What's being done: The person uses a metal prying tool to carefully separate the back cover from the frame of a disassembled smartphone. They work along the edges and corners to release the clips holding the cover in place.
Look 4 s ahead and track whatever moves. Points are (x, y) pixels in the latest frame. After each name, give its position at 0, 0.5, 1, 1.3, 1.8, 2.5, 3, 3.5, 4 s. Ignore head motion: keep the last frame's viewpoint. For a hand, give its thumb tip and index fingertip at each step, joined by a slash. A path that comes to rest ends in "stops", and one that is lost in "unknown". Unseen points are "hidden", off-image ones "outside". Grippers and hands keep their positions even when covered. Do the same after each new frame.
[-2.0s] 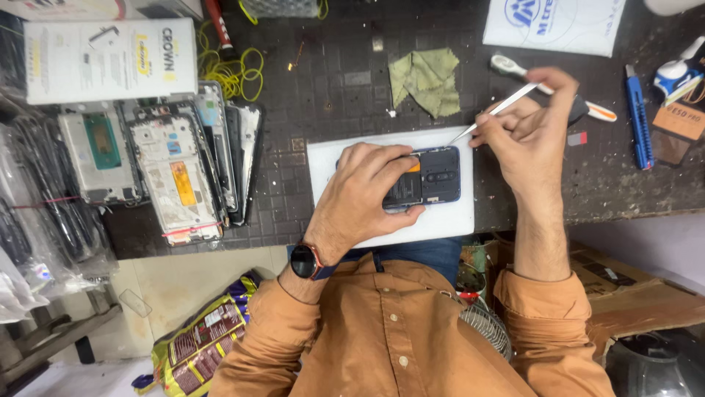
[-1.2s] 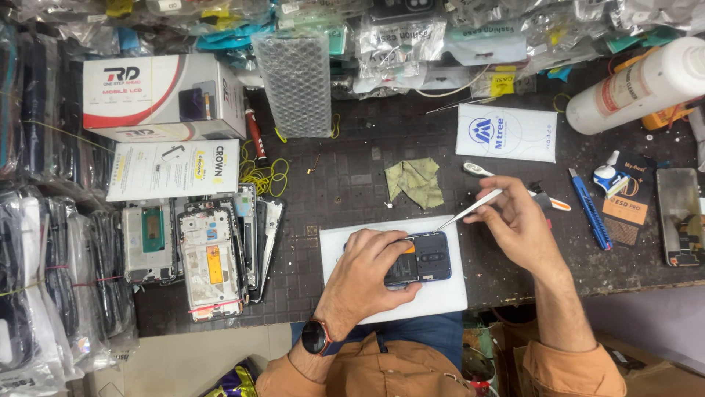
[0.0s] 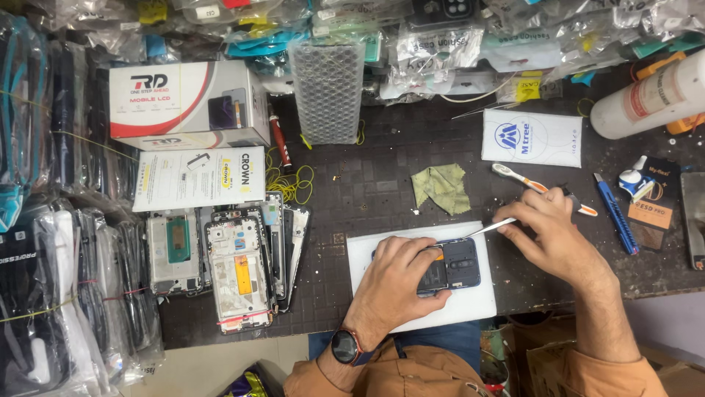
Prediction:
dark blue opened smartphone with orange flex cable: (430, 268) (436, 270) (437, 274) (437, 276) (437, 277) (436, 269) (434, 267) (436, 270) (444, 280)
metal tweezers: (501, 224) (511, 221) (509, 236) (512, 230) (517, 247) (494, 269) (491, 270) (475, 255) (468, 254)
right hand: (500, 232)/(499, 223) (503, 233)/(502, 221) (506, 237)/(505, 236) (506, 237)/(506, 227) (514, 245)/(519, 244) (497, 275)/(500, 263) (486, 273)/(494, 264) (466, 299)/(466, 225) (473, 308)/(475, 244)

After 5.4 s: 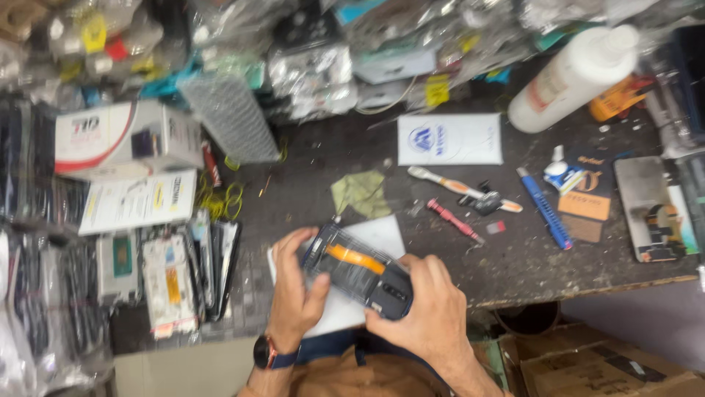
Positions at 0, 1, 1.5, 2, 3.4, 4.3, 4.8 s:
dark blue opened smartphone with orange flex cable: (356, 269) (327, 254) (328, 255) (329, 257) (331, 254) stops
metal tweezers: hidden (409, 282) (402, 314) (412, 313) (420, 314) (406, 322) (428, 290)
left hand: (329, 272)/(307, 232) (318, 256)/(292, 228) (323, 257)/(296, 223) (322, 258)/(296, 223) (340, 268)/(304, 220) (343, 272)/(311, 223) (343, 272)/(313, 223)
right hand: (373, 308)/(403, 259) (409, 295)/(416, 262) (382, 323)/(404, 285) (390, 307)/(397, 302) (398, 294)/(409, 297) (384, 291)/(392, 296) (395, 279)/(401, 278)

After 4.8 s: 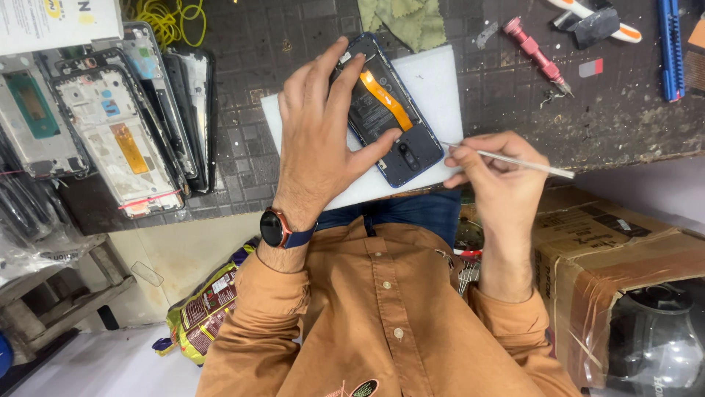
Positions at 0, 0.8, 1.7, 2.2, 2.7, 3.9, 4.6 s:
metal tweezers: (508, 160) (486, 185) (491, 173) (485, 177) (487, 168) (490, 160) (485, 170)
left hand: (396, 135)/(358, 58) (399, 139)/(381, 73) (436, 154)/(440, 120) (417, 160)/(439, 121) (420, 161)/(439, 120) (418, 160)/(437, 122) (418, 161)/(434, 123)
right hand: (461, 145)/(468, 144) (449, 154)/(460, 159) (506, 182)/(507, 168) (477, 179)/(489, 168) (486, 166)/(493, 163) (471, 155)/(489, 154) (466, 165)/(483, 163)

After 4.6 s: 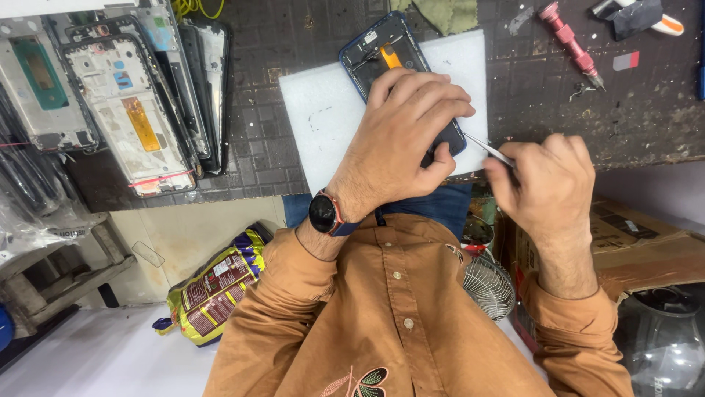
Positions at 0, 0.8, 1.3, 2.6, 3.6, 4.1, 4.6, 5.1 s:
metal tweezers: (509, 162) (484, 172) (484, 175) (487, 167) (492, 166) (508, 183) (600, 199) (515, 187)
left hand: (441, 148)/(462, 109) (440, 144)/(458, 115) (440, 143)/(456, 118) (441, 144)/(458, 117) (469, 155)/(466, 127) (461, 168)/(459, 172) (430, 141)/(431, 147) (356, 156)/(337, 159)
right hand: (488, 156)/(508, 154) (478, 170)/(488, 180) (475, 167)/(483, 179) (479, 159)/(489, 169) (482, 161)/(489, 156) (507, 183)/(510, 178) (594, 208)/(603, 212) (496, 184)/(510, 183)

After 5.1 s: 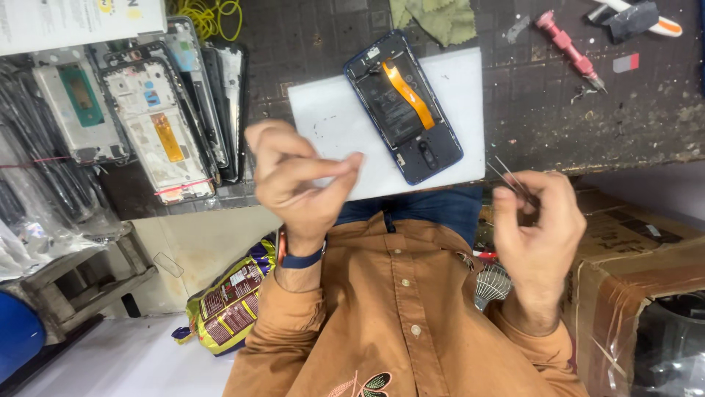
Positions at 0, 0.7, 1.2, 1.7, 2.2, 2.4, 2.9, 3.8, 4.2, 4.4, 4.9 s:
dark blue opened smartphone with orange flex cable: (403, 107) (384, 102) (392, 105) (392, 112) (392, 112) (394, 114) (396, 113) (398, 118) (401, 112) stops
metal tweezers: (520, 187) (456, 147) (450, 144) (455, 169) (499, 163) (496, 166) (489, 174) (501, 198) (478, 187) (462, 176) (460, 177)
left hand: (364, 158)/(345, 161) (343, 142)/(331, 126) (344, 139)/(331, 125) (338, 136)/(334, 121) (368, 116)/(359, 81) (387, 91)/(368, 30) (392, 90)/(376, 33) (394, 91)/(379, 34) (418, 104)/(381, 31) stops
right hand: (500, 185)/(515, 183) (409, 167)/(454, 150) (398, 169)/(453, 145) (448, 169)/(450, 176) (491, 163)/(509, 158) (493, 166)/(502, 165) (490, 182)/(499, 168) (478, 188)/(488, 183) (459, 163)/(472, 166) (446, 155)/(461, 160) (442, 155)/(458, 160)

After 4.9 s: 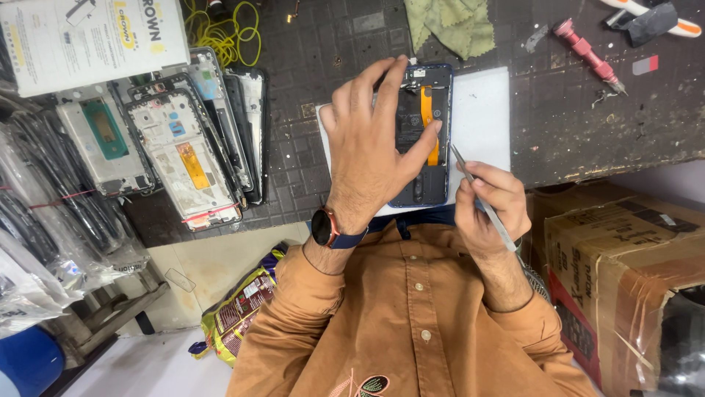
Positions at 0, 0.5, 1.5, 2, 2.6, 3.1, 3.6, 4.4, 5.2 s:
metal tweezers: (483, 198) (468, 199) (464, 194) (464, 204) (470, 183) (470, 168) (471, 158) (467, 142) (470, 143)
right hand: (462, 176)/(480, 182) (455, 177)/(465, 185) (457, 174)/(462, 180) (456, 176)/(459, 182) (461, 159)/(465, 171) (458, 143)/(465, 154) (458, 132)/(462, 145) (457, 123)/(460, 130) (459, 116)/(464, 127)

